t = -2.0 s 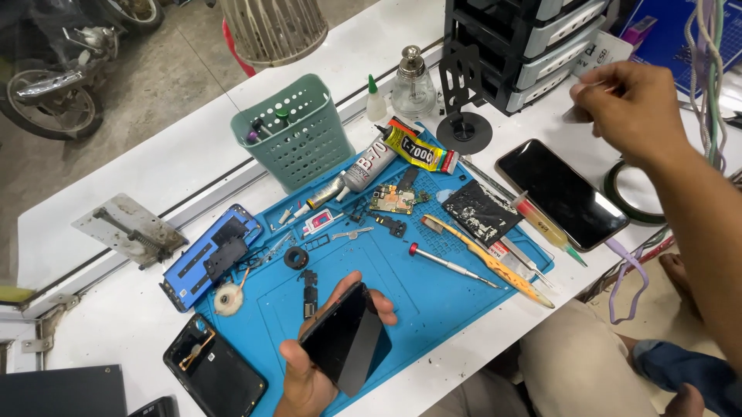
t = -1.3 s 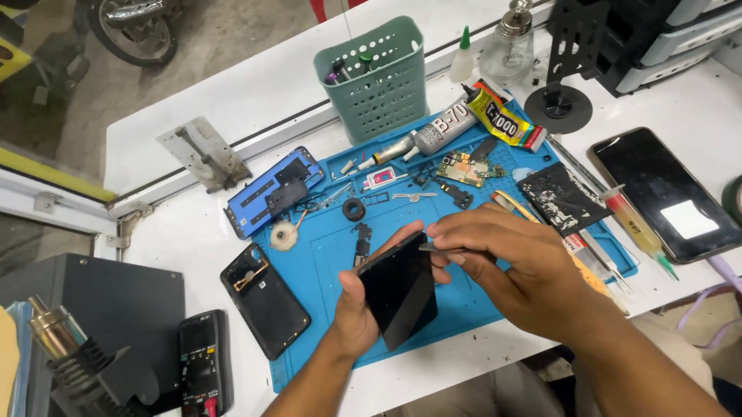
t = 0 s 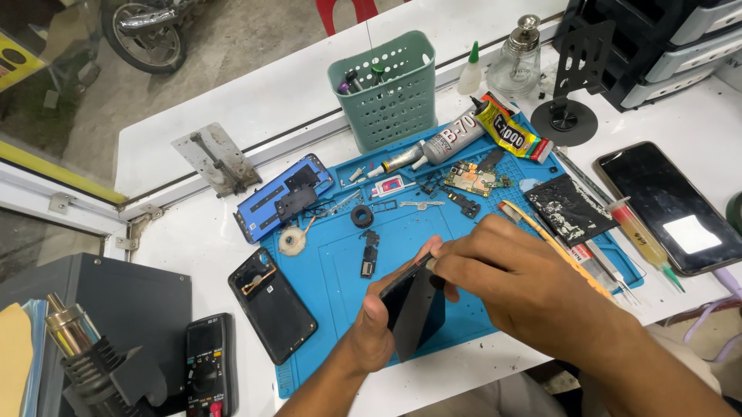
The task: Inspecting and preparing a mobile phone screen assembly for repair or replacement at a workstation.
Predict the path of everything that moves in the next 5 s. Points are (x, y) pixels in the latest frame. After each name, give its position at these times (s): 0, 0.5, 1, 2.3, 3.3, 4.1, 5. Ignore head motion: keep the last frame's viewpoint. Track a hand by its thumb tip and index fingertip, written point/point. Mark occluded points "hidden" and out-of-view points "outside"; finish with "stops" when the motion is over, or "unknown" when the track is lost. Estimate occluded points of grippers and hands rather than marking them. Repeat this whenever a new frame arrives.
black phone mid-frame: (403, 277) (400, 276) (398, 278) (407, 287) (407, 281) (413, 289) (399, 286)
left hand: (368, 302)/(439, 242) (367, 301)/(448, 273) (366, 300)/(450, 283) (370, 304)/(464, 290) (373, 299)/(462, 295) (378, 306)/(464, 274) (375, 301)/(446, 289)
right hand: (455, 265)/(443, 283) (467, 251)/(436, 276) (466, 257)/(439, 277) (474, 266)/(466, 299) (488, 257)/(441, 269) (498, 263)/(453, 290) (468, 278)/(437, 270)

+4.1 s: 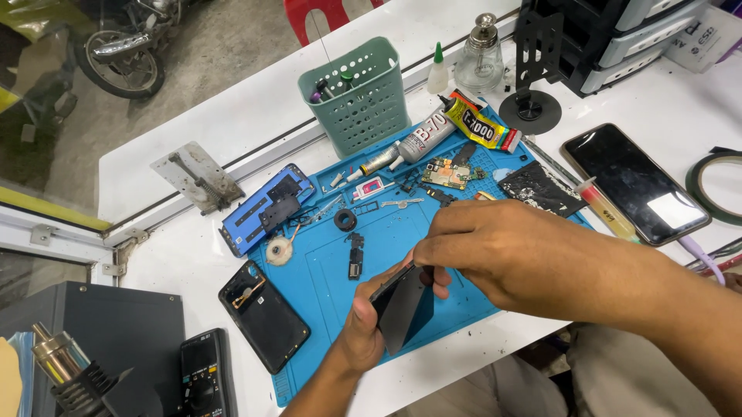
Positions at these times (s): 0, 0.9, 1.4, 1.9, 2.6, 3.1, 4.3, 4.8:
left hand: (357, 302)/(440, 264) (356, 299)/(427, 282) (353, 295)/(435, 280) (357, 298)/(418, 246) (360, 300)/(424, 303) (358, 298)/(429, 299) (357, 302)/(424, 282) (357, 306)/(439, 292)
right hand: (468, 250)/(427, 279) (443, 268)/(413, 262) (441, 272)/(413, 264) (440, 262)/(433, 263) (438, 272)/(419, 262) (437, 268)/(417, 263) (424, 274)/(410, 263) (436, 275)/(425, 269)

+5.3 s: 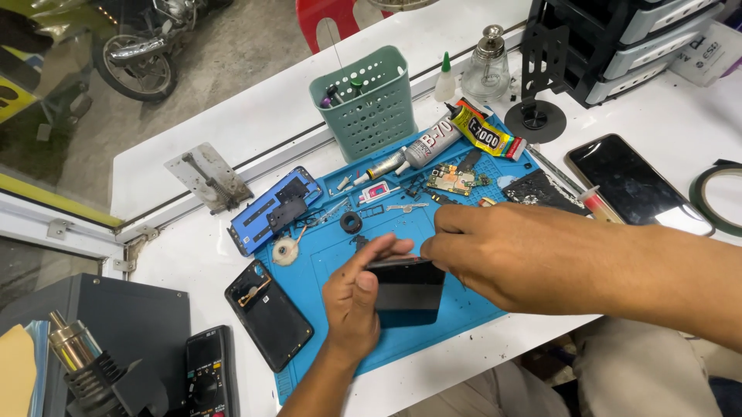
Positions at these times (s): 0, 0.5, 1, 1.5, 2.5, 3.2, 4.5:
black phone display panel with flex cable: (409, 293) (416, 288) (424, 282) (407, 295) (396, 306) (402, 307) (404, 310)
orange and metal pry blade: hidden (428, 260) (431, 253) (414, 266) hidden (406, 288) (406, 290)
left hand: (367, 279)/(393, 237) (456, 282)/(413, 258) (459, 272)/(418, 258) (427, 278)/(395, 271) (396, 275)/(392, 286) (415, 286)/(391, 292) (424, 288)/(390, 300)
right hand: (453, 265)/(441, 261) (447, 258)/(435, 273) (445, 248)/(464, 270) (427, 264)/(457, 284) (448, 295)/(443, 312) (434, 291)/(447, 311) (437, 297)/(444, 319)

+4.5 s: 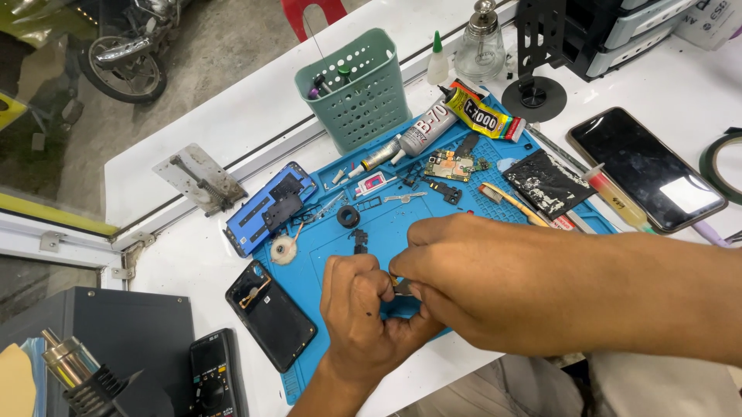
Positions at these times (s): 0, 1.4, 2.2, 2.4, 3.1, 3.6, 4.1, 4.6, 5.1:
black phone display panel with flex cable: (401, 307) (406, 315) (405, 316) (407, 316) (408, 296) (414, 283) (410, 284) (404, 284) (398, 284)
orange and metal pry blade: (402, 286) (409, 299) (416, 292) (421, 287) (423, 258) (433, 226) (430, 223) (476, 163) (497, 156)
left hand: (420, 283)/(386, 298) (431, 292)/(393, 307) (425, 290)/(389, 308) (425, 290)/(389, 306) (444, 289)/(393, 275) (444, 289)/(407, 251) (442, 289)/(402, 251) (444, 290)/(393, 255) (444, 288)/(388, 258)
right hand: (434, 291)/(443, 314) (431, 306)/(435, 316) (427, 292)/(449, 313) (428, 291)/(451, 309) (430, 261)/(442, 276) (425, 237)/(432, 250) (420, 236)/(424, 251) (471, 166)/(457, 183) (504, 157)/(497, 148)

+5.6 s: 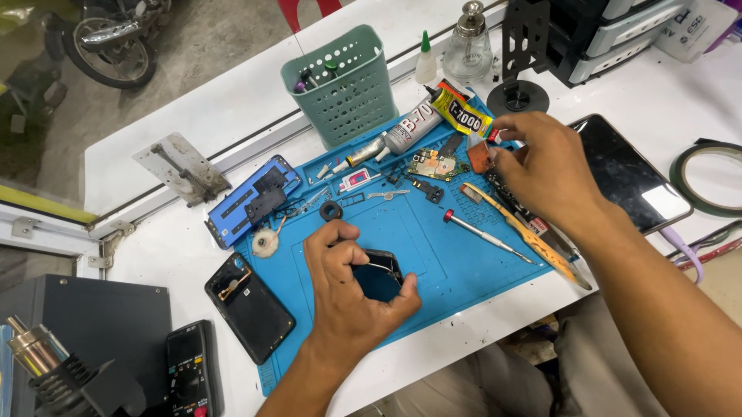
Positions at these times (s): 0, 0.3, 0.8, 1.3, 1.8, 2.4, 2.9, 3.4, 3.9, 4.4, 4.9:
black phone display panel with flex cable: (378, 279) (377, 285) (378, 302) (392, 302) (411, 317) (412, 308) (415, 306) (420, 307) (425, 309) (423, 312) (417, 253)
black phone mid-frame: (387, 261) (386, 268) (390, 287) (403, 291) (416, 299) (414, 297) (415, 295) (421, 293) (428, 292) (429, 285) (436, 249)
left hand: (413, 278)/(361, 257) (415, 283)/(359, 266) (422, 318)/(359, 290) (445, 338)/(384, 294) (454, 387)/(401, 315) (453, 394)/(408, 314) (452, 394)/(408, 313) (461, 383)/(409, 315) (466, 379)/(406, 315) (465, 381)/(402, 324) (457, 327)/(380, 222)
right hand: (495, 152)/(492, 125) (463, 187)/(462, 159) (428, 350)/(376, 246) (431, 335)/(382, 253) (445, 343)/(383, 267) (443, 346)/(383, 274) (443, 345)/(385, 271) (449, 342)/(389, 270) (456, 341)/(394, 266) (456, 335)/(397, 261) (446, 307)/(408, 225)

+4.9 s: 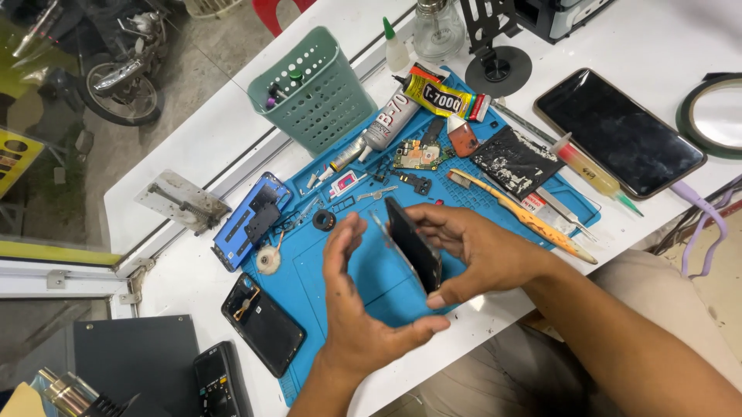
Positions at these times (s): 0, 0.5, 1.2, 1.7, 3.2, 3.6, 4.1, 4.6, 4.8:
black phone display panel with flex cable: (398, 253) (409, 231) (394, 233) (394, 236) (391, 239) (398, 238) (386, 234) (362, 228) (355, 226)
black phone mid-frame: (416, 246) (423, 230) (429, 229) (433, 230) (445, 229) (442, 228) (448, 225) (457, 219) (460, 218)
left hand: (442, 324)/(350, 230) (420, 295)/(407, 225) (417, 288)/(414, 235) (423, 291)/(419, 239) (411, 296)/(417, 247) (408, 290)/(422, 246) (396, 287)/(410, 242) (378, 282)/(391, 233) (368, 274)/(383, 228)
right hand: (430, 304)/(387, 224) (419, 274)/(409, 205) (420, 272)/(410, 207) (428, 277)/(412, 218) (442, 263)/(428, 233) (448, 261)/(422, 227) (453, 252)/(429, 228) (460, 241)/(442, 220) (462, 240)/(447, 218)

